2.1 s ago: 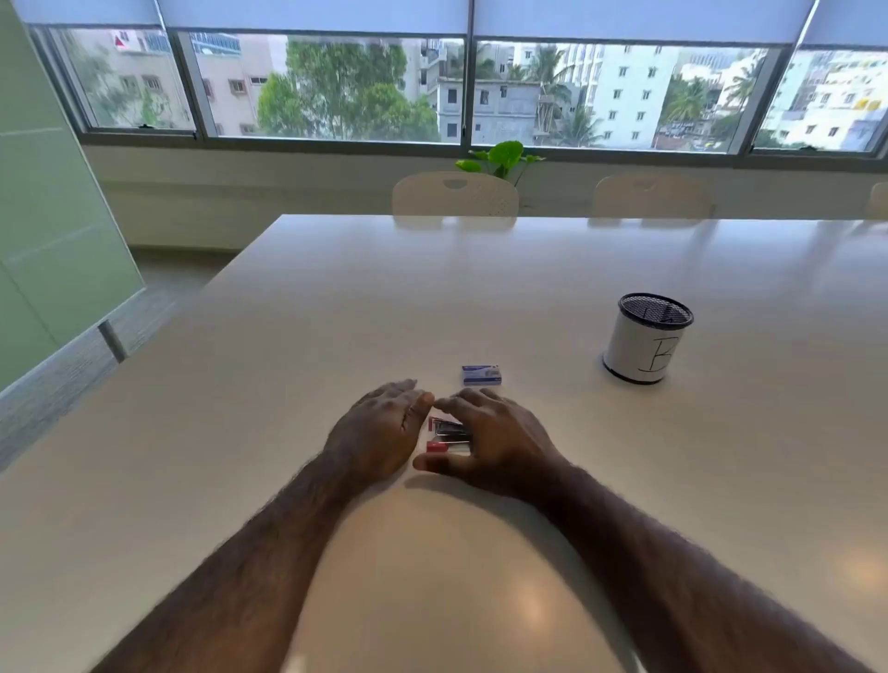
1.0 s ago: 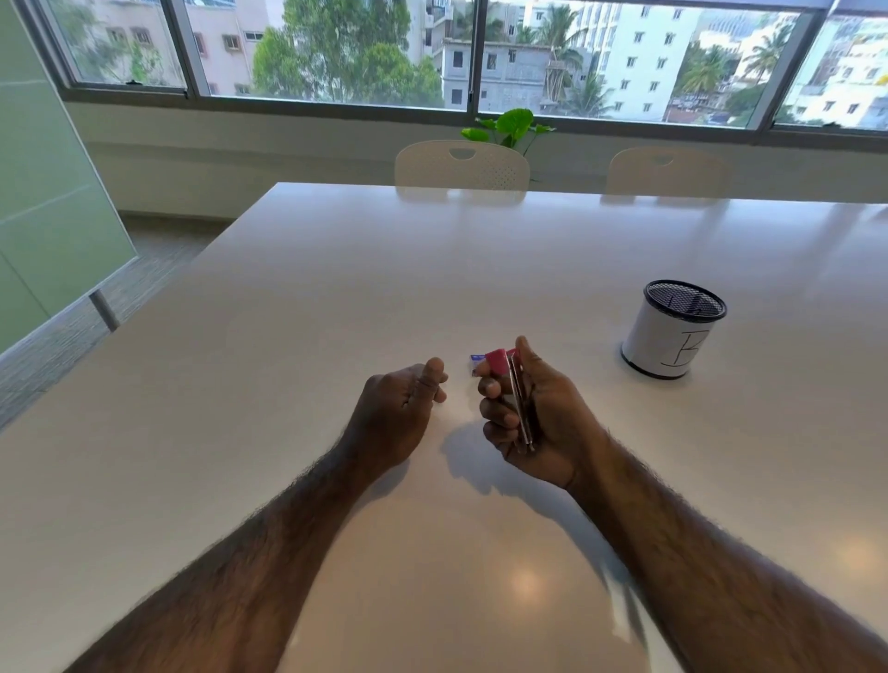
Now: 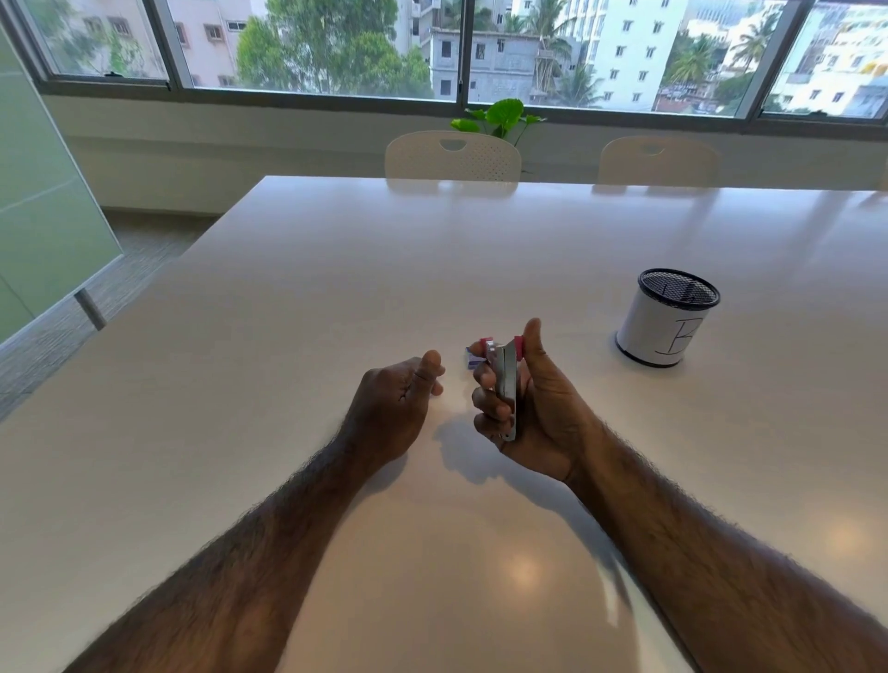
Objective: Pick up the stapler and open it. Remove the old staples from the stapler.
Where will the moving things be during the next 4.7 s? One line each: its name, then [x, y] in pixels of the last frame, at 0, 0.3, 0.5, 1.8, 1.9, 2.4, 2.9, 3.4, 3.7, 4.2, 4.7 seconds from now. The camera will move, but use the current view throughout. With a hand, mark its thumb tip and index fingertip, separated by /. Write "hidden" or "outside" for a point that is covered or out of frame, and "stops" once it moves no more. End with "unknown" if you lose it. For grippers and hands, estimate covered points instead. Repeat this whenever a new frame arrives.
red and silver stapler: [506, 389] [504, 393] [504, 393] [459, 412] [457, 414] [412, 427] [434, 454] [438, 459] [435, 452] [422, 446] [414, 442]
left hand: [427, 350]/[441, 374] [427, 350]/[442, 377] [430, 350]/[442, 376] [405, 354]/[436, 380] [411, 357]/[442, 379] [396, 360]/[424, 367] [420, 353]/[447, 377] [423, 352]/[453, 371] [410, 348]/[443, 366] [408, 349]/[433, 365] [410, 330]/[431, 361]
right hand: [527, 324]/[467, 356] [521, 329]/[467, 362] [523, 332]/[459, 359] [482, 341]/[471, 388] [476, 344]/[473, 389] [392, 489]/[423, 461] [446, 384]/[442, 369] [439, 396]/[434, 377] [432, 390]/[447, 396] [447, 382]/[430, 361] [438, 389]/[432, 386]

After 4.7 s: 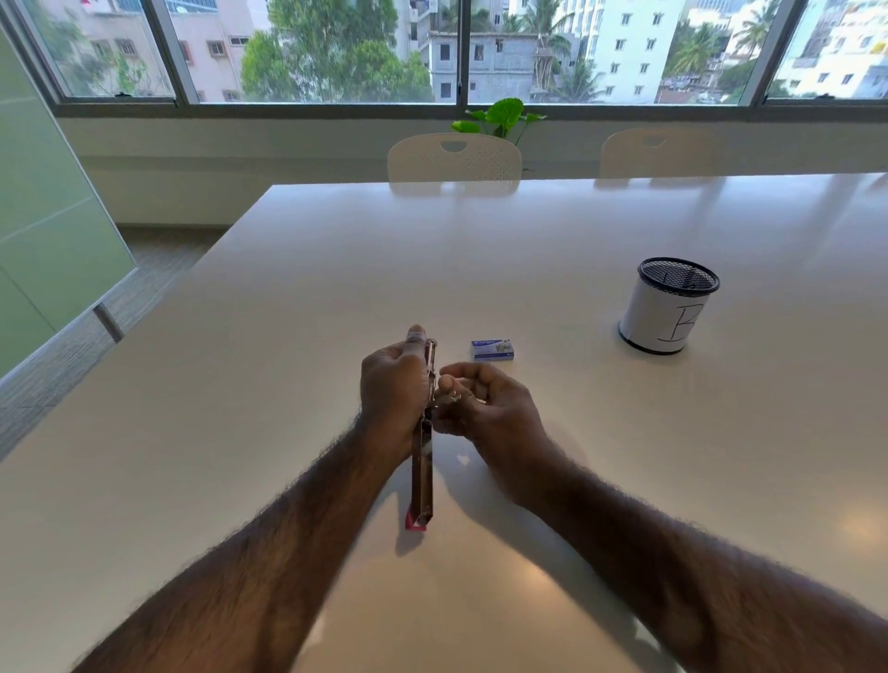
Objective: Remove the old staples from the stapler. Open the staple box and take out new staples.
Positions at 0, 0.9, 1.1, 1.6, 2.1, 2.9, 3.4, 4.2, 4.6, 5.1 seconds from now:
red and silver stapler: [423, 433] [428, 446] [417, 467] [404, 423] [417, 438] [390, 482] [466, 386] [503, 431] [500, 467] [497, 471]
thin piece of old staples: hidden hidden hidden [474, 381] hidden hidden hidden hidden [683, 269] hidden
left hand: [416, 325]/[437, 354] [485, 328]/[466, 332] [492, 339]/[477, 347] [439, 332]/[459, 356] [443, 348]/[453, 375] [494, 360]/[466, 348] [448, 333]/[437, 324] [460, 443]/[466, 424] [448, 485]/[464, 459] [447, 488]/[461, 463]
right hand: [444, 380]/[439, 378] [443, 401]/[423, 408] [440, 401]/[410, 410] [457, 376]/[454, 381] [439, 397]/[435, 391] [433, 406]/[411, 417] [535, 382]/[523, 384] [555, 339]/[551, 332] [690, 238]/[685, 238] [582, 295]/[574, 297]

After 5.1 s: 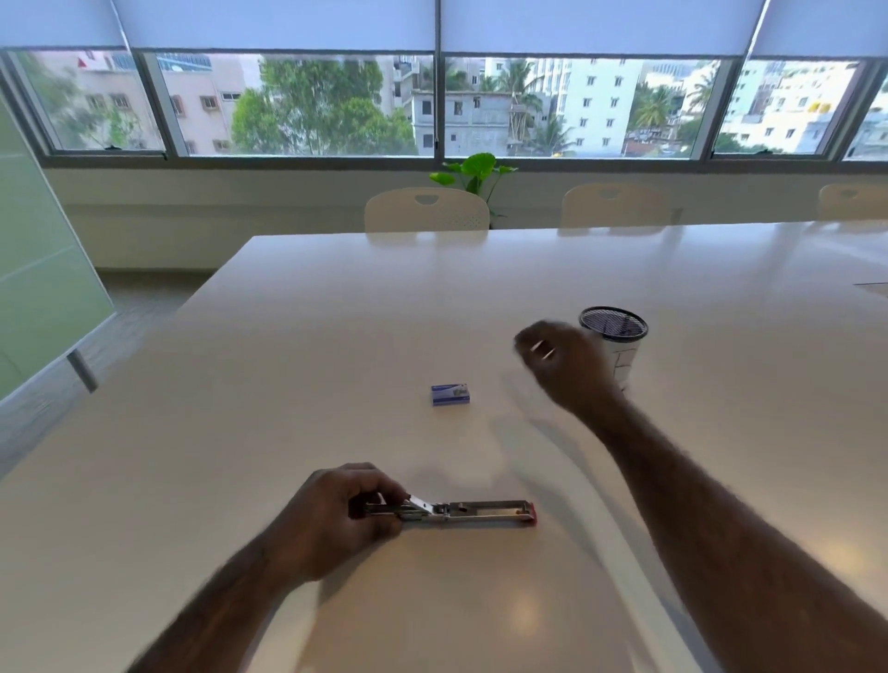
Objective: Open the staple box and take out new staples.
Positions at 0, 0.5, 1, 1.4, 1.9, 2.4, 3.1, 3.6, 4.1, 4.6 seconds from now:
small blue staple box: [450, 395] [447, 400] [420, 415] [420, 418] [417, 420] [415, 418] [419, 418] [418, 418] [416, 420] [426, 403]
strip of new staples: hidden hidden hidden hidden hidden [442, 420] [453, 394] hidden hidden hidden
left hand: [398, 530]/[410, 505] [382, 485]/[384, 457] [430, 429]/[427, 402] [426, 428]/[423, 403] [413, 426]/[413, 402] [414, 427]/[414, 403] [415, 428]/[413, 403] [414, 426]/[413, 403] [419, 429]/[419, 405] [435, 413]/[432, 391]
right hand: [524, 345]/[517, 347] [457, 407]/[454, 388] [432, 428]/[430, 402] [433, 429]/[434, 407] [450, 419]/[449, 400] [450, 416]/[444, 411] [455, 394]/[451, 394] [461, 413]/[465, 415] [440, 414]/[447, 417] [445, 408]/[446, 400]

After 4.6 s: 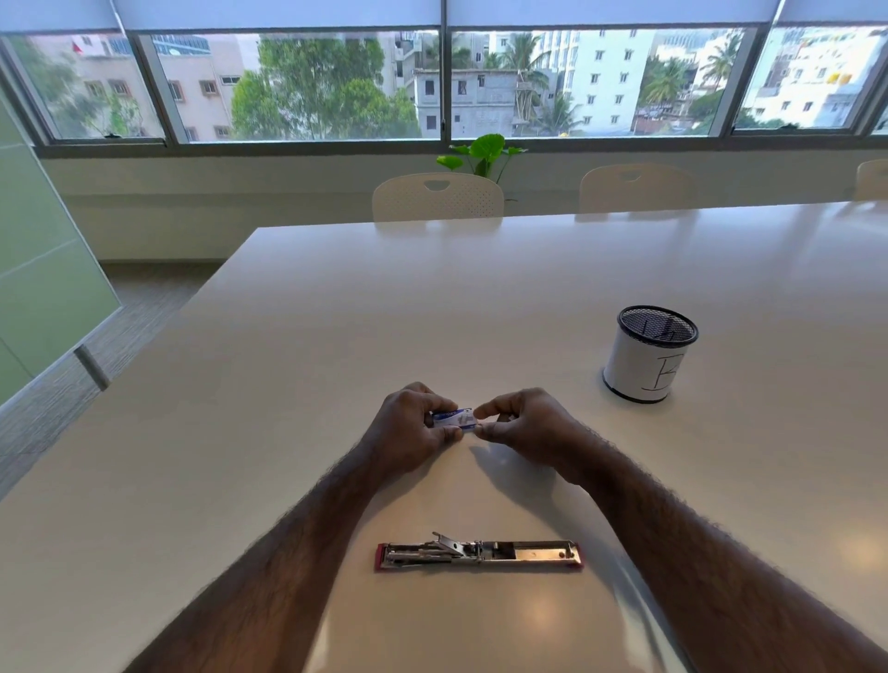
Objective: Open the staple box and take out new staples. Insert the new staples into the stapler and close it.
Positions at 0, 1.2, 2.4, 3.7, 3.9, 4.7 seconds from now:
red and silver stapler: [479, 554] [479, 554] [401, 515] stops
small blue staple box: [452, 419] [466, 402] stops
strip of new staples: hidden [467, 412] [459, 426] [386, 430] stops
left hand: [460, 427]/[456, 401] [410, 587]/[414, 519] [359, 417]/[386, 430] [379, 404]/[406, 426] stops
right hand: [473, 423]/[472, 412] [515, 412]/[501, 411] [457, 429]/[455, 414] [388, 458]/[388, 430] [384, 467]/[381, 441] [382, 470]/[383, 444]

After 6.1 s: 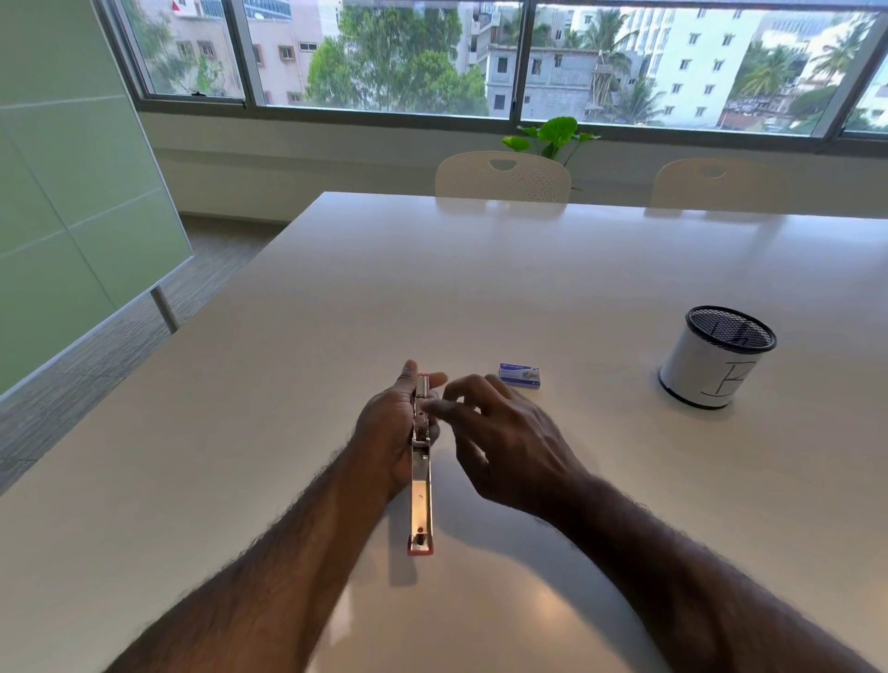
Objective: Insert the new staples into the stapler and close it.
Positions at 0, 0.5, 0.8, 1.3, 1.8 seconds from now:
red and silver stapler: [420, 458] [391, 434] [446, 413] [480, 424] [486, 432]
strip of new staples: [422, 386] [383, 372] hidden hidden hidden
left hand: [413, 362]/[445, 382] [370, 352]/[409, 365] [424, 351]/[469, 383] [506, 415]/[505, 403] [501, 410]/[512, 403]
right hand: [453, 432]/[427, 401] [392, 483]/[386, 445] [463, 378]/[442, 373] [495, 361]/[455, 380] [495, 363]/[464, 391]

